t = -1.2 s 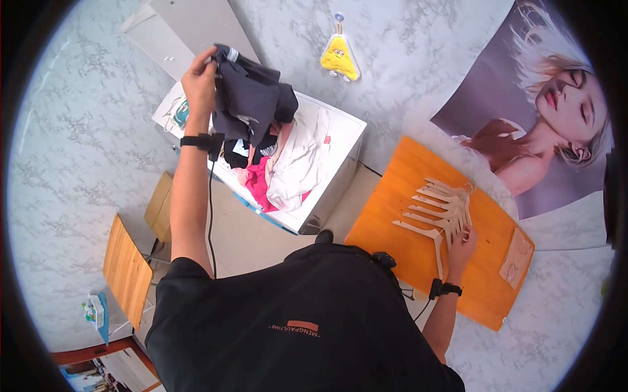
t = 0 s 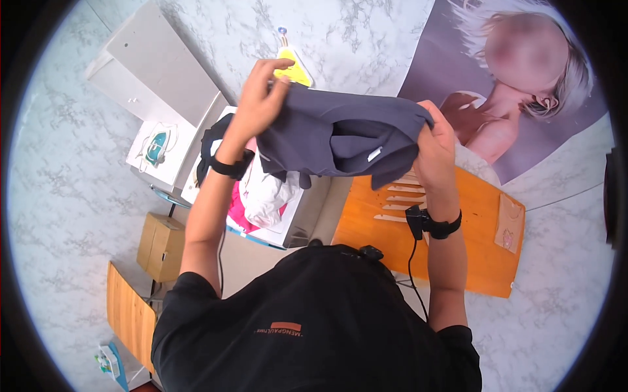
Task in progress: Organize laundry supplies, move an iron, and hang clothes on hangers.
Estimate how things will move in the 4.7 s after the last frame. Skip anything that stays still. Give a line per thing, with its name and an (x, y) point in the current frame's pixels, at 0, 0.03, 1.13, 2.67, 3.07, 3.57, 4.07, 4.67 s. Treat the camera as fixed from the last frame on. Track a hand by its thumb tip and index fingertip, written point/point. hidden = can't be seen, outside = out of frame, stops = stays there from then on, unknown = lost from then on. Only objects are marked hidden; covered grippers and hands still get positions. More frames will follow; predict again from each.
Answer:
dark gray T-shirt: (339, 135) (345, 136) (322, 162) (332, 213) (338, 226) (339, 225) (375, 223) (370, 237)
wooden hanger: (418, 220) (418, 220) (418, 220) (418, 220) (416, 218) (424, 222) (494, 192) (441, 216)
left hand: (287, 84)/(292, 70) (299, 85)/(299, 66) (297, 97)/(306, 89) (303, 194)/(299, 198) (309, 209)/(322, 201) (306, 215)/(322, 201) (336, 205)/(377, 182) (314, 214)/(359, 183)
right hand: (413, 115)/(403, 114) (411, 114)/(401, 113) (366, 197)/(360, 189) (378, 207)/(380, 204) (418, 225)/(421, 219) (423, 229)/(425, 220) (473, 190)/(464, 179) (441, 216)/(438, 202)

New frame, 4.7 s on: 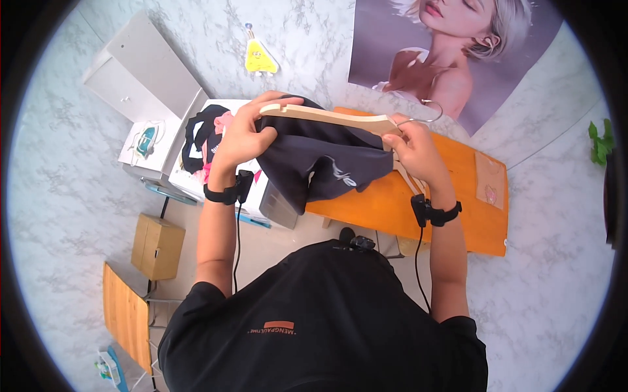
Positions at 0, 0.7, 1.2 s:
dark gray T-shirt: (319, 157) (352, 264) (393, 313)
wooden hanger: (378, 124) (386, 228) (445, 293)
left hand: (264, 133)/(298, 105) (322, 238)/(372, 211) (379, 259)/(386, 248)
right hand: (387, 136)/(383, 127) (403, 240)/(410, 236) (453, 306)/(460, 301)

